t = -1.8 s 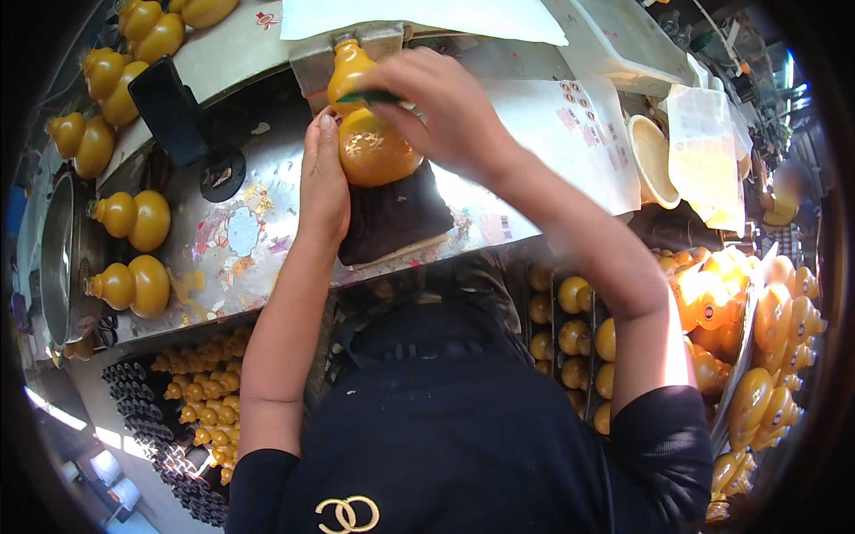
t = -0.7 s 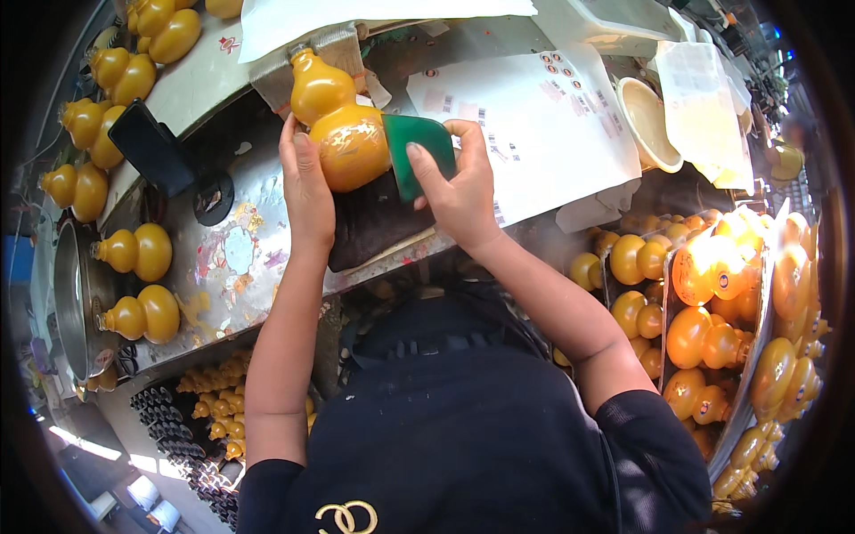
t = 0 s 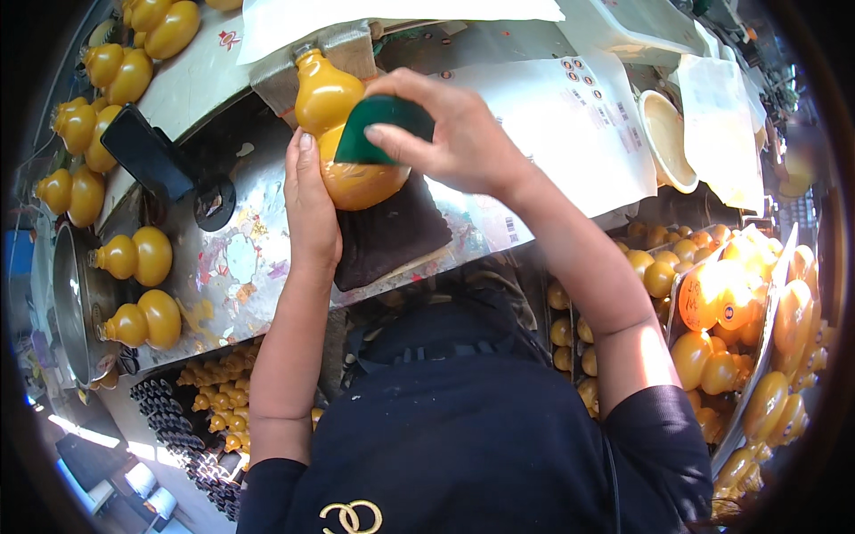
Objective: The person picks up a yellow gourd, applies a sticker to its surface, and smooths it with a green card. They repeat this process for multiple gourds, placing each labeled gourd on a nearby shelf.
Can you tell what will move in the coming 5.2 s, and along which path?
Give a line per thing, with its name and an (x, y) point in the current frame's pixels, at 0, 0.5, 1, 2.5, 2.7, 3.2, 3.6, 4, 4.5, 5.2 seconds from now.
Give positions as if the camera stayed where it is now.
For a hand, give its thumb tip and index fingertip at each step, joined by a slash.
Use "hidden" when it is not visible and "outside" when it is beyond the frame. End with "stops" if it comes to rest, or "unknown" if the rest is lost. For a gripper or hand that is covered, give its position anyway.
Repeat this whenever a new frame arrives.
green scraper card: (379, 132) (376, 104) (368, 95) (323, 231) (342, 212) (399, 123) (371, 102) (536, 149) (533, 160) (514, 188)
round blue logo sticker: hidden hidden hidden hidden hidden hidden hidden hidden (522, 96) (560, 225)
left hand: (299, 137)/(319, 118) (314, 135)/(326, 114) (324, 135)/(318, 114) (318, 125)/(337, 115) (318, 125)/(337, 116) (323, 135)/(326, 109) (302, 144)/(307, 118) (268, 179)/(268, 144) (262, 187)/(266, 153) (265, 155)/(265, 129)
right hand: (376, 135)/(376, 99) (363, 115)/(361, 79) (361, 96)/(368, 65) (347, 247)/(315, 235) (360, 245)/(325, 235) (398, 121)/(406, 95) (372, 101)/(377, 80) (552, 103)/(529, 115) (542, 123)/(527, 98) (566, 237)/(564, 224)

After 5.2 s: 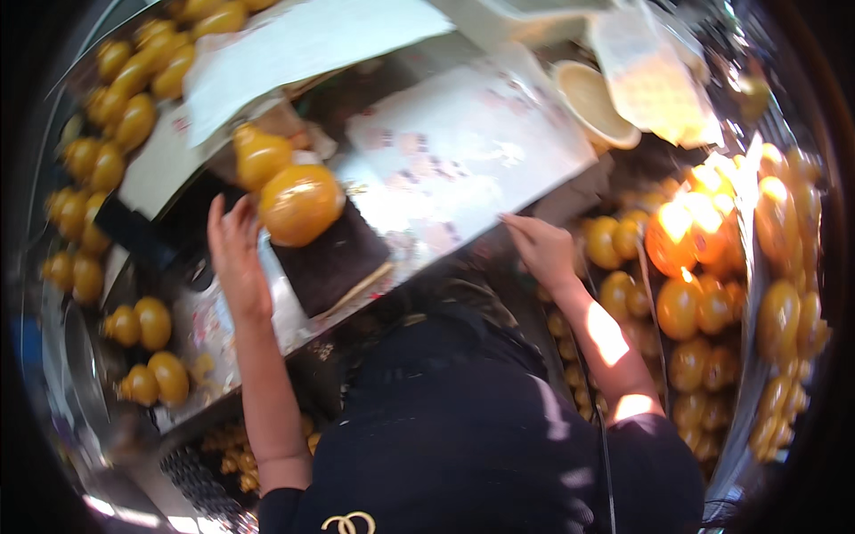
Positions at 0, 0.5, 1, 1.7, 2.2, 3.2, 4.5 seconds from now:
green scraper card: (440, 195) (402, 237) (368, 211) (349, 169) (345, 170) (342, 169) (354, 167)
round blue logo sticker: (502, 216) (278, 142) (269, 163) stops
left hand: (224, 220)/(223, 199) (244, 170)/(266, 158) (250, 169)/(265, 158) (255, 168)/(265, 157) (254, 165)/(265, 156) stops
right hand: (512, 226)/(507, 215) (342, 181)/(293, 135) (291, 164)/(283, 126) (262, 157)/(291, 172) (260, 157)/(290, 170) (264, 150)/(291, 166) (270, 164)/(287, 167)

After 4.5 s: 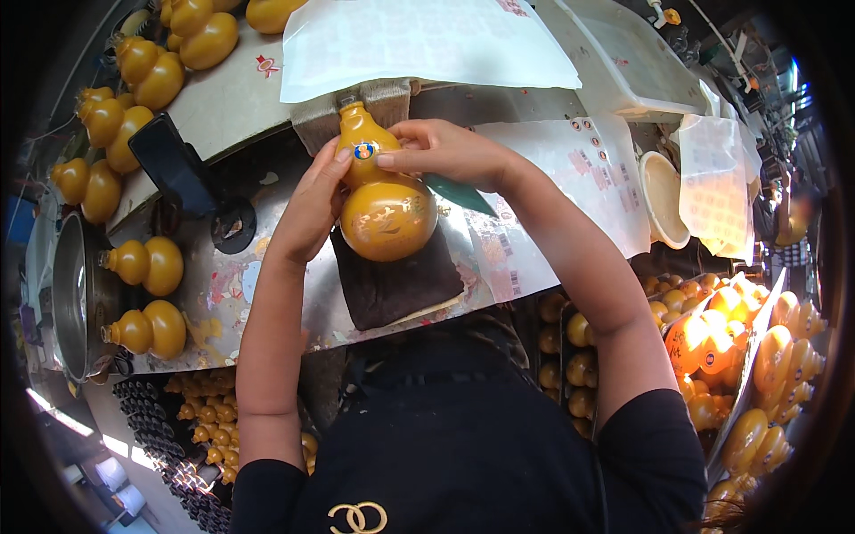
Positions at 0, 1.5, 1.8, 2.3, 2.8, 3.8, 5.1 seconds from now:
green scraper card: (460, 194) (444, 202) (453, 198) (456, 207) (426, 127) (369, 102) (388, 124)
left hand: (347, 145)/(365, 134) (351, 145)/(368, 136) (358, 148)/(370, 137) (350, 143)/(368, 137) (368, 157)/(362, 136) (363, 130)/(363, 132) (337, 147)/(361, 129)
right hand: (378, 158)/(381, 160) (370, 143)/(383, 160) (378, 144)/(381, 164) (373, 164)/(373, 158) (439, 82)/(407, 110) (365, 103)/(376, 78) (399, 138)/(393, 114)

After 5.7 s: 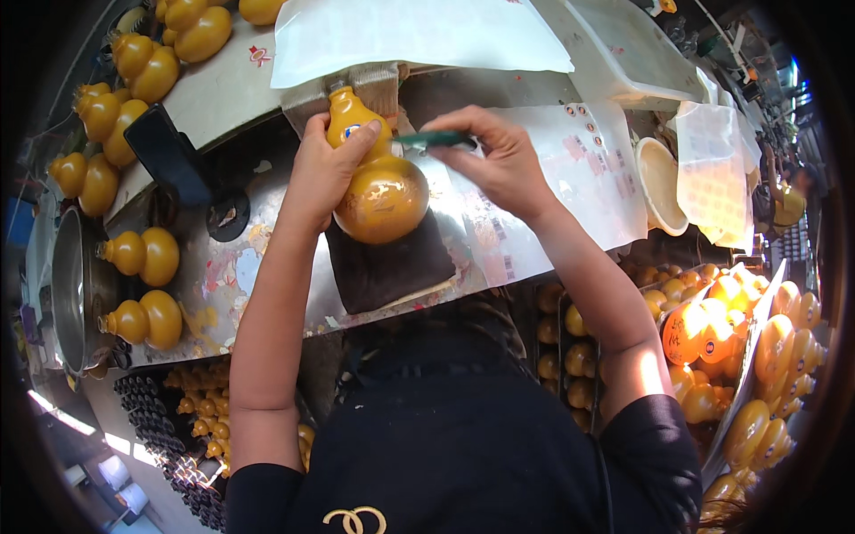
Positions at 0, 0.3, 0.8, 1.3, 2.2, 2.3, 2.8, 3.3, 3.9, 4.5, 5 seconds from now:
yellow gourd-shaped bottle: (373, 174) (371, 174) (373, 175) (374, 176) (354, 169) (361, 173) (366, 177) (369, 171) stops
green scraper card: (433, 139) (401, 111) (399, 102) (359, 95) (519, 213) (569, 249) (536, 274) (559, 297) (528, 359) (476, 339) (466, 260)
barcode sticker: hidden hidden hidden hidden (543, 234) (543, 234) (532, 212) (559, 253) (508, 300) (431, 274) (427, 178)
left hand: (375, 121)/(347, 118) (381, 145)/(352, 117) (345, 136)/(355, 118) (344, 144)/(353, 119) (301, 145)/(312, 126) (332, 220)/(297, 146) (380, 229)/(342, 166) (386, 240)/(333, 182) (499, 299)/(491, 289) (412, 263)/(413, 247) (390, 237)/(359, 170)
right hand: (432, 154)/(427, 135) (396, 107)/(403, 83) (393, 109)/(401, 84) (353, 99)/(342, 76) (545, 193)/(528, 194) (587, 213)/(570, 228) (545, 240)/(534, 207) (564, 256)/(558, 276) (511, 310)/(507, 304) (444, 282)/(441, 280) (441, 191)/(433, 192)

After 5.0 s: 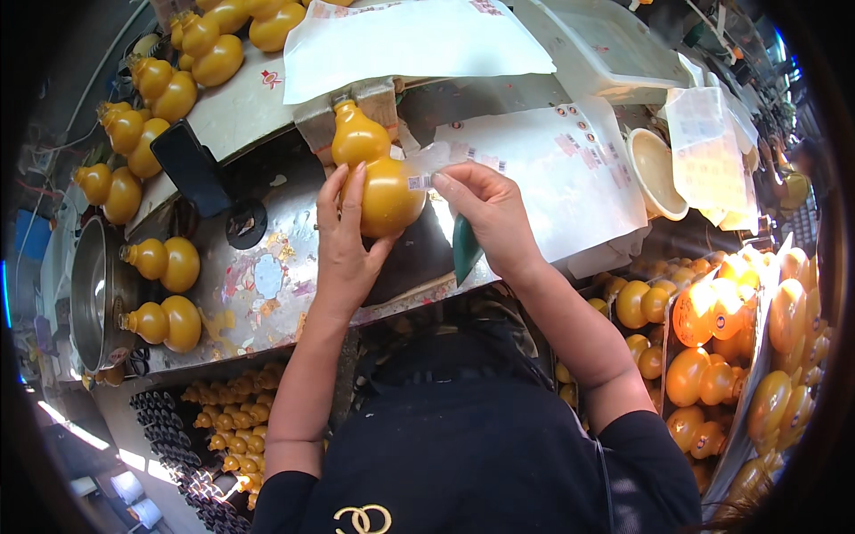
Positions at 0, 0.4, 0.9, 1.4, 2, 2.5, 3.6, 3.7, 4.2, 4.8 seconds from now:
green scraper card: (465, 247) (434, 275) (467, 251) (459, 241) (449, 245) (458, 241) (461, 254) (461, 255) (455, 254) (453, 252)
barcode sticker: (423, 172) (378, 205) (385, 205) (378, 208) (382, 201) stops
left hand: (397, 235)/(365, 172) (376, 222)/(339, 167) (359, 185)/(341, 160) (400, 232)/(342, 164) (364, 189)/(347, 163) (373, 207)/(348, 169) (381, 216)/(344, 168) stops
right hand: (437, 184)/(431, 187) (392, 213)/(388, 215) (410, 194)/(430, 173) (393, 183)/(412, 174) (387, 197)/(420, 174) (397, 203)/(418, 179) (397, 212)/(420, 183) (397, 212)/(419, 184) (393, 206)/(418, 182) (399, 204)/(418, 188)

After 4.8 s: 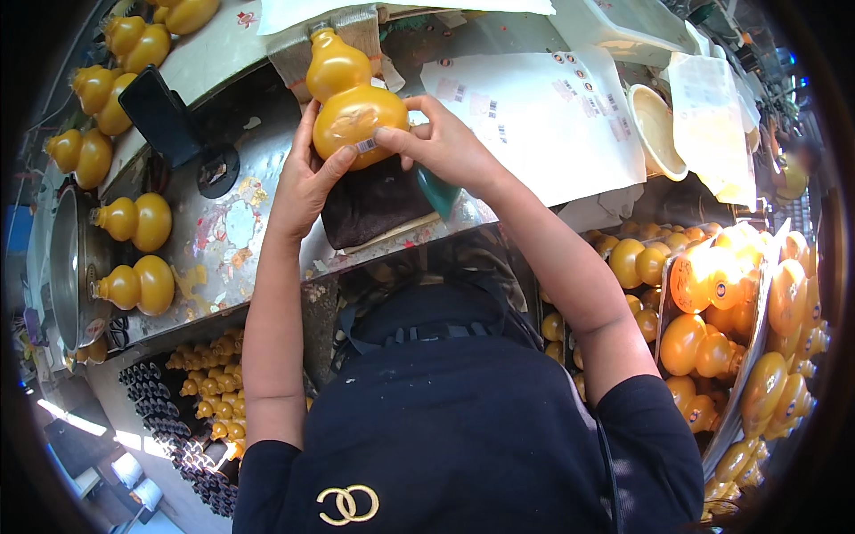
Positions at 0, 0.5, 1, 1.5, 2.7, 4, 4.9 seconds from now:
green scraper card: (438, 191) (399, 153) (449, 141) (422, 148) (423, 166) (437, 164) (383, 110)
left hand: (356, 145)/(322, 102) (354, 147)/(322, 102) (349, 113)/(323, 95) (335, 114)/(326, 99) (322, 127)/(323, 105) (317, 128)/(320, 107) (331, 118)/(325, 99)
right hand: (378, 137)/(400, 124) (398, 153)/(413, 138) (422, 94)/(424, 113) (374, 100)/(388, 104) (384, 108)/(392, 107) (387, 102)/(383, 102) (384, 114)/(374, 79)

